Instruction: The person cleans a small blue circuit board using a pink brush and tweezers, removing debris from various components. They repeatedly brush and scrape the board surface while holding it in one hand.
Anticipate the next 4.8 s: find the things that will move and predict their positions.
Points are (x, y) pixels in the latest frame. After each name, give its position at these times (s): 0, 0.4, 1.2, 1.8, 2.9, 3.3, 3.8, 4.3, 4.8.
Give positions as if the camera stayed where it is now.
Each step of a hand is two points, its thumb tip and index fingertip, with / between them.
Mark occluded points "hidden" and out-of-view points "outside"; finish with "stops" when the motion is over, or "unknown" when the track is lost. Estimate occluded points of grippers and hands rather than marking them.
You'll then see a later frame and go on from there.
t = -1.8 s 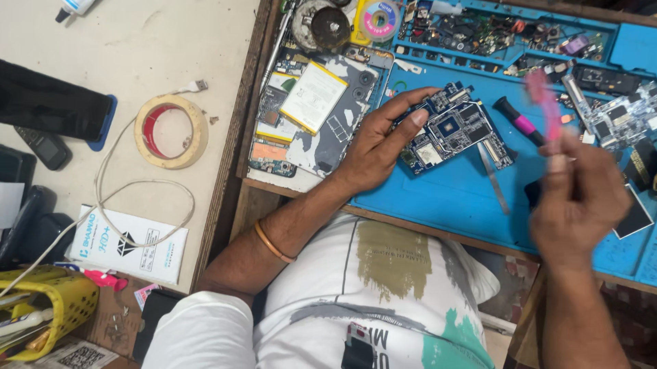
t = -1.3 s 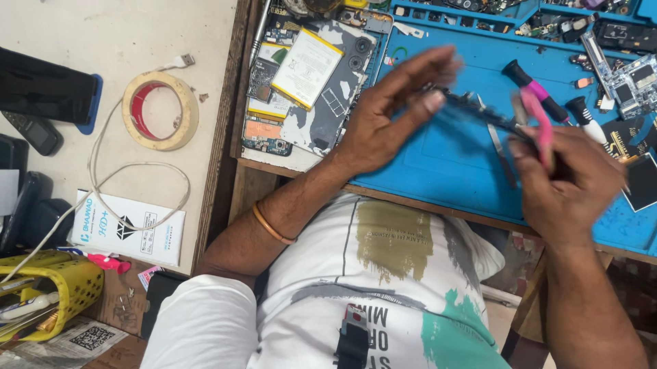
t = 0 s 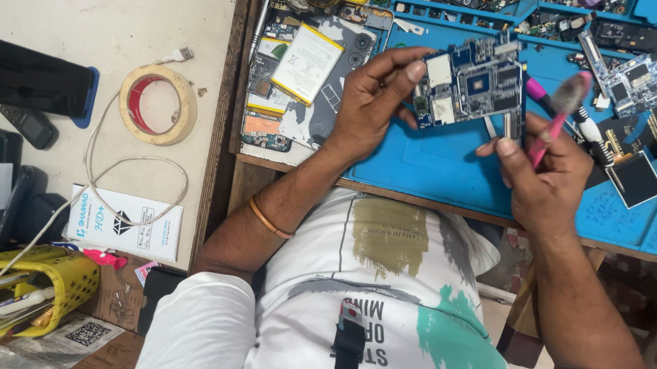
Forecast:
small blue circuit board: (470, 87) (456, 91) (462, 93) (428, 142) (435, 51) (443, 73) (439, 78) (424, 68) (418, 71)
pink toothbrush: (549, 133) (529, 137) (530, 132) (480, 180) (528, 101) (507, 110) (510, 116) (501, 135) (462, 129)
left hand: (414, 72)/(432, 53) (409, 62)/(429, 66) (415, 71)/(444, 77) (395, 124)/(410, 135) (420, 70)/(424, 64) (432, 82)/(437, 65) (434, 87)/(436, 67) (421, 76)/(419, 49) (411, 85)/(411, 54)
right hand: (502, 139)/(506, 114) (491, 151)/(490, 142) (491, 155)/(485, 135) (456, 196)/(479, 142) (522, 135)/(518, 101) (509, 139)/(504, 107) (504, 144)/(498, 107) (495, 151)/(490, 110) (469, 163)/(460, 132)

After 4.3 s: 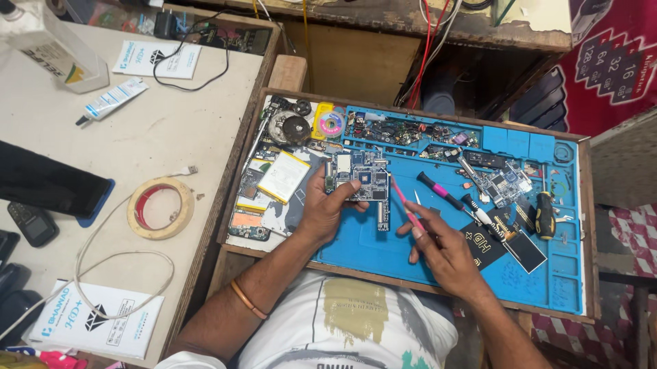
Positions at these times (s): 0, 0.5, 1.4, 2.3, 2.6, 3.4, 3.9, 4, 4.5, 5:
small blue circuit board: (358, 177) (355, 179) (363, 173) (367, 174) (364, 169) (367, 173) (372, 178) (371, 179) (381, 192) (388, 204)
pink toothbrush: (413, 217) (375, 209) (353, 215) (364, 214) stops
metal tweezers: (419, 200) (419, 200) (419, 200) (419, 200) (419, 200) (419, 200) (401, 225) (400, 227) (424, 208) (405, 219)
left hand: (356, 182)/(354, 166) (351, 188)/(349, 169) (352, 175)/(359, 169) (360, 186)/(362, 171) (354, 179)/(360, 168) (344, 169)/(365, 173) (347, 171)/(367, 179) (349, 172)/(367, 179) (360, 180)/(377, 187) (372, 190)/(388, 193)
right hand: (414, 231)/(407, 204) (401, 242)/(390, 219) (389, 249)/(390, 234) (411, 226)/(414, 218) (414, 224)/(418, 222) (416, 225)/(424, 223) (416, 236)/(425, 231) (413, 235)/(422, 231) (448, 224)/(445, 219) (420, 233)/(413, 225)

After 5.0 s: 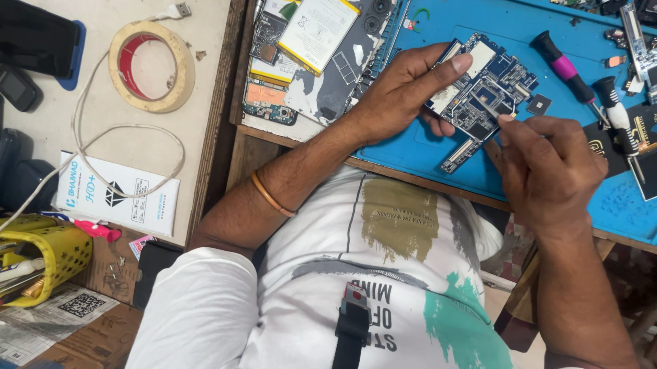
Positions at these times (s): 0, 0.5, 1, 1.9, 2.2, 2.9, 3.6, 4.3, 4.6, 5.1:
small blue circuit board: (480, 90) (480, 95) (483, 92) (476, 76) (480, 79) (480, 88) (475, 82) (488, 74) (483, 72) (483, 79)
metal tweezers: (524, 129) (541, 122) (562, 105) (599, 156) (570, 150) (572, 140) (541, 147) (542, 142) (536, 148) (521, 151)
left hand: (462, 65)/(482, 69) (464, 66)/(482, 72) (464, 68)/(479, 71) (461, 84)/(464, 42) (463, 88)/(472, 23) (470, 88)/(479, 29) (463, 82)/(458, 44) (463, 84)/(479, 27) (459, 83)/(476, 30) (461, 88)/(476, 41)
right hand: (516, 137)/(512, 127) (525, 124)/(525, 121) (554, 115)/(556, 108) (561, 152)/(556, 145) (538, 142)/(541, 129) (552, 133)/(550, 122) (517, 137)/(533, 133) (516, 125)/(531, 128) (513, 126)/(526, 127) (500, 136)/(514, 138)

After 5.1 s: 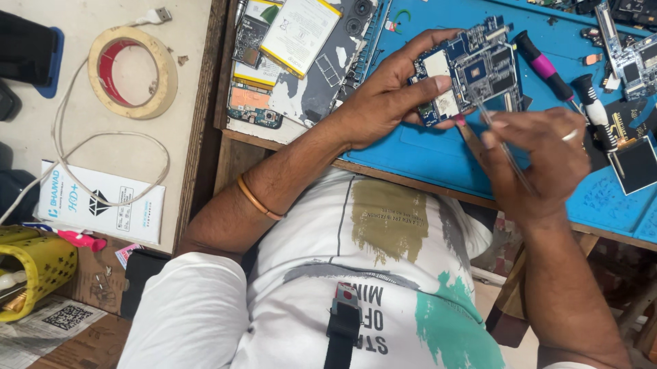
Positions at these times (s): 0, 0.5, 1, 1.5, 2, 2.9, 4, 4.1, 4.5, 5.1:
small blue circuit board: (466, 74) (456, 101) (450, 107) (450, 115) (450, 117) (451, 115) (475, 79) (472, 80) (470, 90) (451, 85)
metal tweezers: (503, 147) (515, 147) (507, 156) (513, 147) (514, 147) (514, 147) (543, 119) (530, 127) (516, 141) (503, 147)
left hand: (444, 83)/(458, 36) (447, 99)/(461, 63) (450, 88)/(462, 71) (452, 87)/(464, 86) (452, 89)/(463, 89) (449, 85)/(463, 80) (452, 89)/(460, 44) (452, 89)/(458, 43) (455, 95)/(470, 41) (450, 78)/(458, 43)
right hand: (484, 131)/(498, 133) (494, 139)/(502, 133) (483, 151)/(495, 144) (486, 146)/(497, 138) (496, 141)/(506, 136) (494, 140)/(504, 135) (522, 110)/(535, 111) (514, 117)/(524, 113) (499, 132)/(503, 124) (486, 142)/(491, 135)

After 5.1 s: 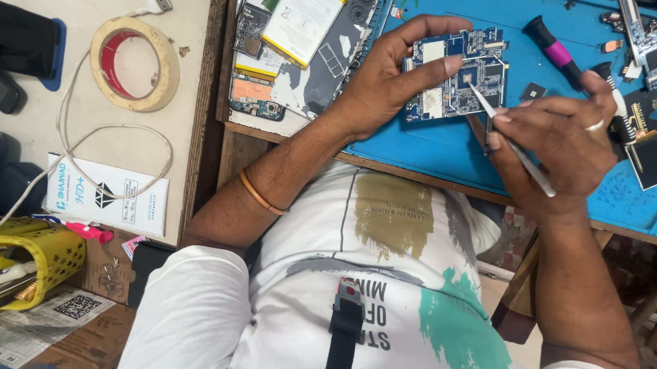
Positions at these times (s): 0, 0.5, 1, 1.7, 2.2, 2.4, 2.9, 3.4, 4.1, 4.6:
metal tweezers: (510, 140) (485, 137) (485, 133) (536, 120) (530, 123) (528, 129) (530, 133) (534, 132) (522, 130) (518, 136)
right hand: (492, 135)/(498, 128) (475, 133)/(478, 126) (472, 130)/(474, 119) (524, 107)/(525, 104) (517, 108)/(520, 105) (511, 111)/(515, 110) (512, 113)/(515, 112) (520, 114)/(522, 110) (509, 115)/(510, 114) (504, 121)/(508, 118)

